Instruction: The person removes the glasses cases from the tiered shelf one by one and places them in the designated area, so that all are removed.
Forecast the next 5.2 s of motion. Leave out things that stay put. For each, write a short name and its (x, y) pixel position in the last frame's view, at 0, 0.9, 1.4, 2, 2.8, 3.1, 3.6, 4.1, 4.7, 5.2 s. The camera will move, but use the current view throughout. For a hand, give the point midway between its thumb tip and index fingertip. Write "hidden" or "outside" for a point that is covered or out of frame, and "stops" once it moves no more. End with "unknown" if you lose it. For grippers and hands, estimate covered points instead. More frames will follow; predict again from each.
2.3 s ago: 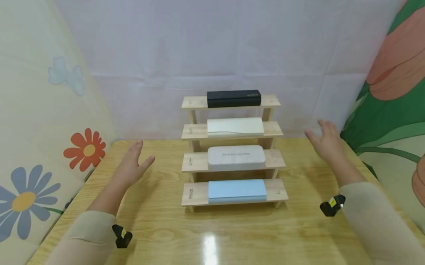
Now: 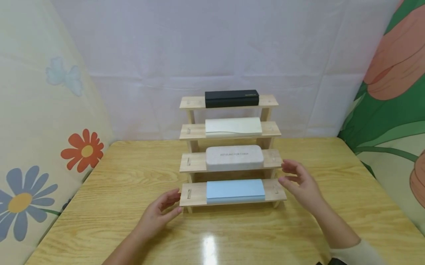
light blue glasses case: (236, 191) (236, 191) (236, 191) (236, 191) (235, 191) (237, 190) (244, 186) (257, 182) (276, 174) (292, 165)
right hand: (266, 168) (249, 180) (242, 183) (232, 188) (229, 189) (231, 187) (238, 184) (251, 180) (271, 172) (287, 164)

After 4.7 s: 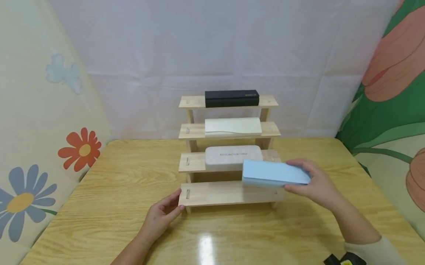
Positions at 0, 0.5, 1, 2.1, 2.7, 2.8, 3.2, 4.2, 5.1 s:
light blue glasses case: (276, 174) (291, 165) (307, 159) (319, 164) (319, 172) (318, 173) (316, 175) stops
right hand: (270, 172) (286, 165) (301, 160) (312, 165) (311, 172) (311, 173) (310, 175) stops

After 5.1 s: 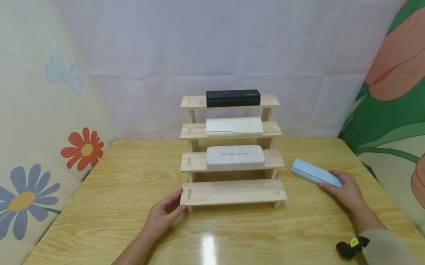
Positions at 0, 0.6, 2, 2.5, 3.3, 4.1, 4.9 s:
right hand: (309, 175) (309, 172) (300, 154) (291, 153) (272, 154) (252, 155) (239, 156)

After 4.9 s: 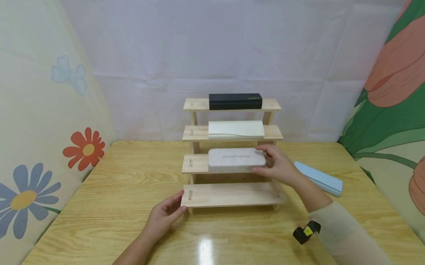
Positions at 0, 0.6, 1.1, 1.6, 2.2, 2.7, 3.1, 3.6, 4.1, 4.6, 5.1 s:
pale gray rounded glasses case with lettering: (236, 160) (237, 160) (236, 160) (236, 160) (238, 160) (247, 161) (256, 162) (276, 158) (294, 157) (310, 159) (321, 164)
right hand: (240, 158) (233, 160) (228, 160) (227, 161) (229, 160) (238, 161) (248, 162) (268, 159) (285, 158) (301, 160) (312, 165)

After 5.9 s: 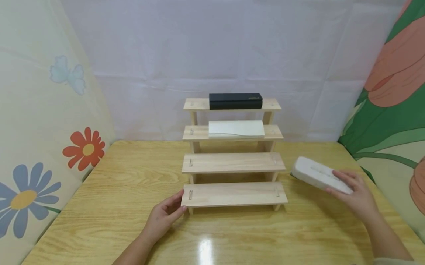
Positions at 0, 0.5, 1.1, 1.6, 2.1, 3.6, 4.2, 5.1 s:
light blue glasses case: (319, 179) (319, 179) (319, 179) (319, 179) (319, 179) (319, 171) (319, 162) (318, 156)
pale gray rounded glasses case with lettering: (323, 177) (320, 183) (316, 190) (315, 190) (315, 190) (316, 187) (317, 177) (318, 170)
right hand: (314, 179) (311, 185) (307, 190) (304, 191) (304, 191) (309, 189) (310, 179) (314, 172)

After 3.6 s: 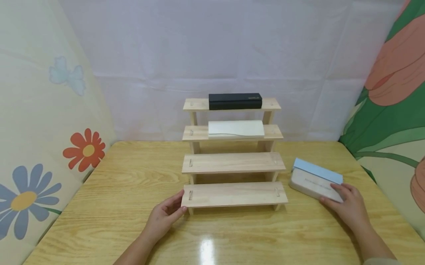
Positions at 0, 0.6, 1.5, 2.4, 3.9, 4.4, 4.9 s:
light blue glasses case: (318, 172) (318, 163) (317, 156) (312, 154) stops
pale gray rounded glasses case with lettering: (317, 186) (317, 177) (318, 170) stops
right hand: (310, 189) (311, 179) (314, 172) (316, 169) (289, 136) (271, 128) (253, 127)

